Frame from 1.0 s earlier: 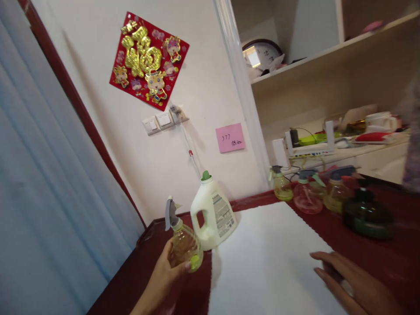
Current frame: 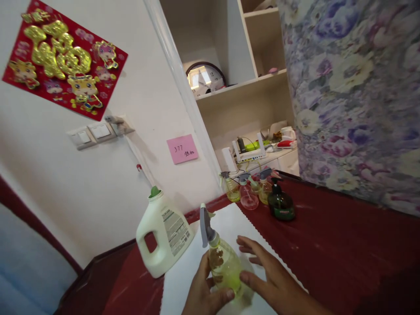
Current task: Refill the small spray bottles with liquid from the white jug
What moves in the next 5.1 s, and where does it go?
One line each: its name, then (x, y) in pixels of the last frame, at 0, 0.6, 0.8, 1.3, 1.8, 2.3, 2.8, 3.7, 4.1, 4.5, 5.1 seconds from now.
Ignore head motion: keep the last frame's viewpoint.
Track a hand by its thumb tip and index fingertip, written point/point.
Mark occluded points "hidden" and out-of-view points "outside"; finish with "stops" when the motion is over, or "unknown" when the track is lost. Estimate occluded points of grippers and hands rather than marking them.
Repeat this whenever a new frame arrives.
white detergent jug with green spout: (164, 235) (164, 235) (164, 235) (164, 235) (164, 235) (164, 235) (164, 235) (163, 239) (146, 255) (126, 262) (128, 252)
translucent yellow spray bottle: (226, 266) (219, 265) (219, 266) (219, 264) (224, 268) (225, 268) (220, 244) (214, 240) stops
grey trigger spray head with tube: (207, 226) (207, 228) (205, 232) (164, 215) (123, 284) outside outside stops
left hand: (231, 290)/(221, 249) (207, 261)/(203, 239) (213, 243)/(214, 235) (176, 225)/(175, 216) (113, 306)/(123, 283) outside outside/(122, 296) (149, 232)/(151, 235) (134, 244)/(131, 245) (124, 261)/(123, 258) (130, 256)/(132, 256)
right hand: (240, 276)/(236, 237) (217, 279)/(212, 242) (218, 282)/(212, 240) (219, 282)/(213, 242) (222, 278)/(220, 244) (222, 277)/(222, 245) (212, 249)/(218, 222) (214, 250)/(215, 224) stops

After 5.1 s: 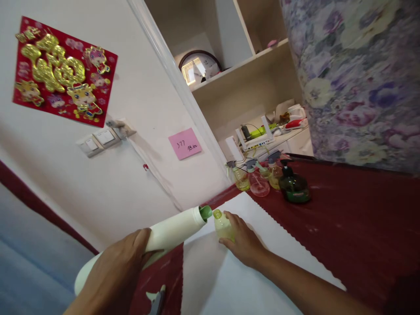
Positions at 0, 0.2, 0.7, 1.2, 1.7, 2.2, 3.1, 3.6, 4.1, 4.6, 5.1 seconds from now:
white detergent jug with green spout: (143, 246) (144, 244) (145, 238) (147, 234) (147, 231) stops
left hand: (145, 250)/(147, 250) (140, 257)/(149, 245) (142, 244)/(152, 240) (146, 234)/(153, 236) (146, 233)/(153, 235) (146, 234)/(152, 235) (147, 231)/(151, 235) stops

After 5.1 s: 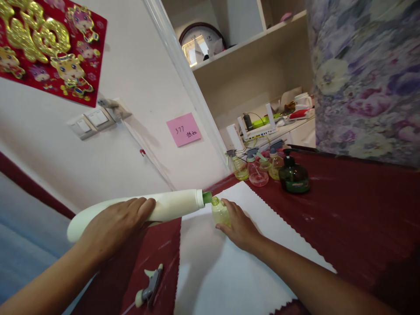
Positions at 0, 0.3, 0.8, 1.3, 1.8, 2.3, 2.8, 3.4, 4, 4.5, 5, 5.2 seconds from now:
white detergent jug with green spout: (141, 213) (141, 212) (141, 213) (141, 212) (140, 212) (140, 211) (140, 211) (141, 210) (138, 217) (150, 226) (176, 204) (183, 203)
left hand: (140, 214)/(146, 218) (140, 213)/(146, 218) (140, 213)/(146, 217) (139, 212)/(146, 217) (139, 212)/(146, 216) (140, 212)/(145, 217) (142, 211)/(146, 217) (144, 212)/(148, 214) (147, 218)/(149, 221) (152, 220)/(148, 221) (167, 200)/(165, 205) (173, 202)/(172, 206)

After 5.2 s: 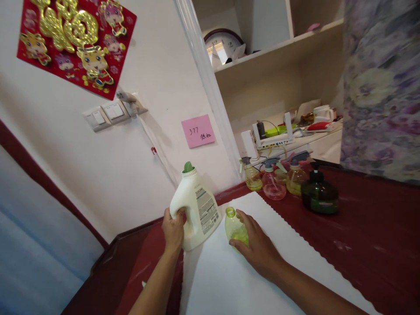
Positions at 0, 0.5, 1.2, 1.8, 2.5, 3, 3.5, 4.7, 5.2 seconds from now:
translucent yellow spray bottle: (236, 229) (238, 231) (239, 233) (236, 230) (234, 228) (237, 228) (239, 230) (238, 229) (241, 237)
grey trigger spray head with tube: (151, 303) (151, 303) (145, 313) (168, 181) (213, 186) (223, 200) (225, 201) (231, 202) (230, 204)
left hand: (181, 206)/(179, 210) (169, 226)/(163, 218) outside/(151, 312) (182, 190)/(168, 181) (218, 194)/(206, 187) (230, 209)/(220, 200) (230, 210)/(225, 206) (232, 207)/(229, 207) (230, 208)/(231, 203)
right hand: (235, 238)/(236, 211) (236, 238)/(238, 212) (235, 238)/(237, 213) (235, 238)/(236, 211) (233, 239)/(234, 211) (235, 238)/(235, 211) (237, 239)/(239, 207) (237, 238)/(232, 208) (255, 218)/(250, 205)

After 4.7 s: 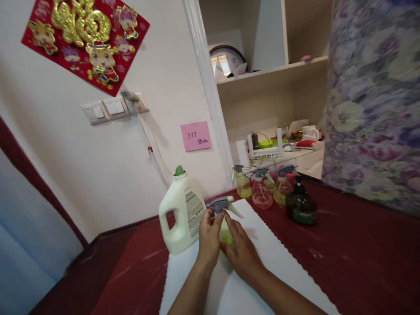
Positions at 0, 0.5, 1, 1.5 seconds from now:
translucent yellow spray bottle: (226, 234) (227, 240) stops
right hand: (223, 243)/(221, 213) (243, 224)/(239, 211) (224, 206)/(222, 207) (225, 207)/(222, 207)

